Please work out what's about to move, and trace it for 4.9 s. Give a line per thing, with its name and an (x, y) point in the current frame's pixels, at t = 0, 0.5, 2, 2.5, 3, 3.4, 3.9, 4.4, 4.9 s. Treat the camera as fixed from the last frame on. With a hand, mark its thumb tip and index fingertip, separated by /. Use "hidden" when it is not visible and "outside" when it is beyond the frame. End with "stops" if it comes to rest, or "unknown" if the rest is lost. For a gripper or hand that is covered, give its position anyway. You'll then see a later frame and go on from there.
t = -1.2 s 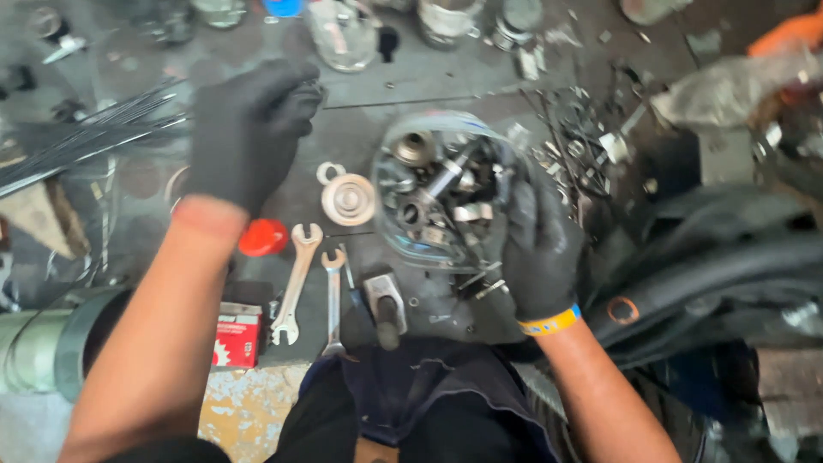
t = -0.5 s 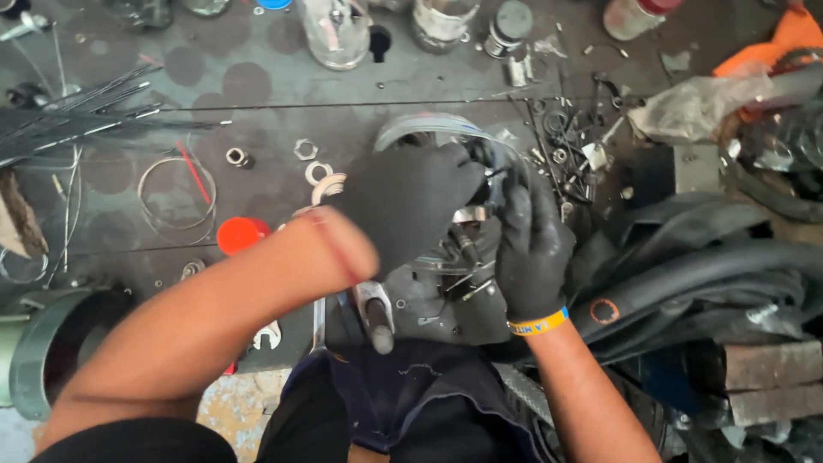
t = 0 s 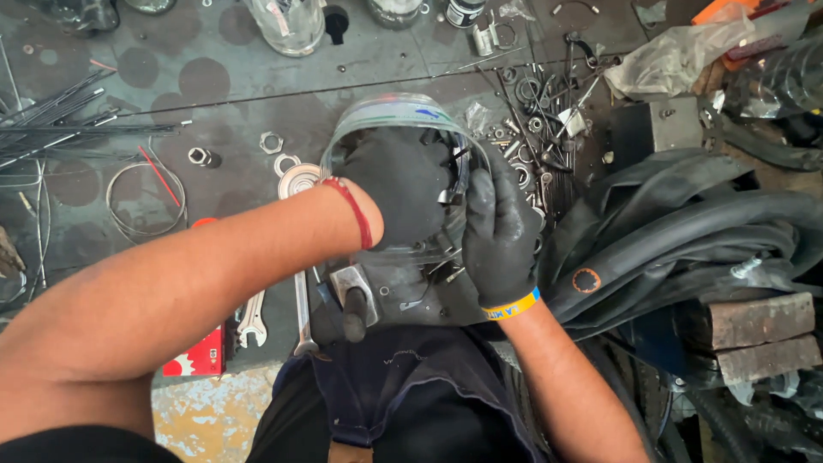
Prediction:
clear plastic tub of metal parts: (401, 174) (400, 173) (394, 169) (411, 131) (422, 121) (553, 41) outside outside outside
left hand: (444, 182)/(440, 172) (380, 155)/(364, 163) (367, 137)/(332, 73) (342, 154)/(371, 121) (317, 146)/(352, 100) outside outside outside outside
right hand: (486, 165)/(485, 136) (480, 165)/(475, 134) (456, 184)/(469, 139) (494, 135)/(470, 125) (475, 125)/(485, 146) (582, 85)/(574, 68) outside outside outside

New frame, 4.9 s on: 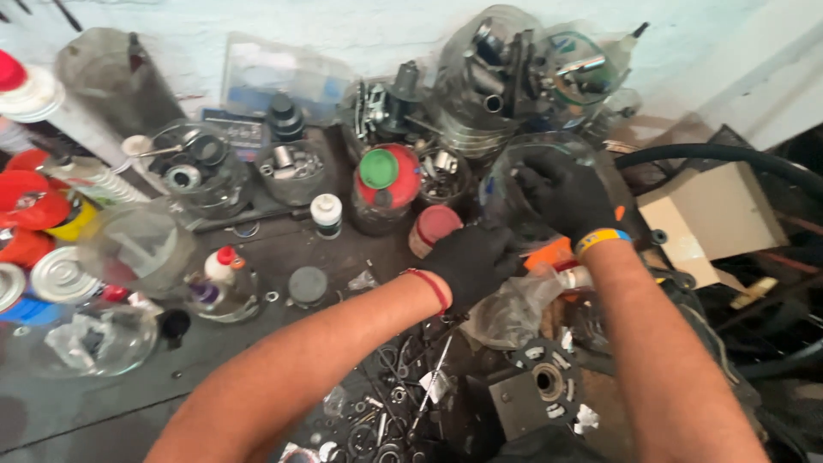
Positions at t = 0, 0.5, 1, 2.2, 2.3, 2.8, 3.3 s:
left hand: (520, 257)/(508, 246) (419, 172)/(413, 129) (390, 226)/(405, 175) (390, 141)/(387, 159) (418, 149)/(401, 163) (484, 223)/(489, 185) (485, 268)/(503, 210)

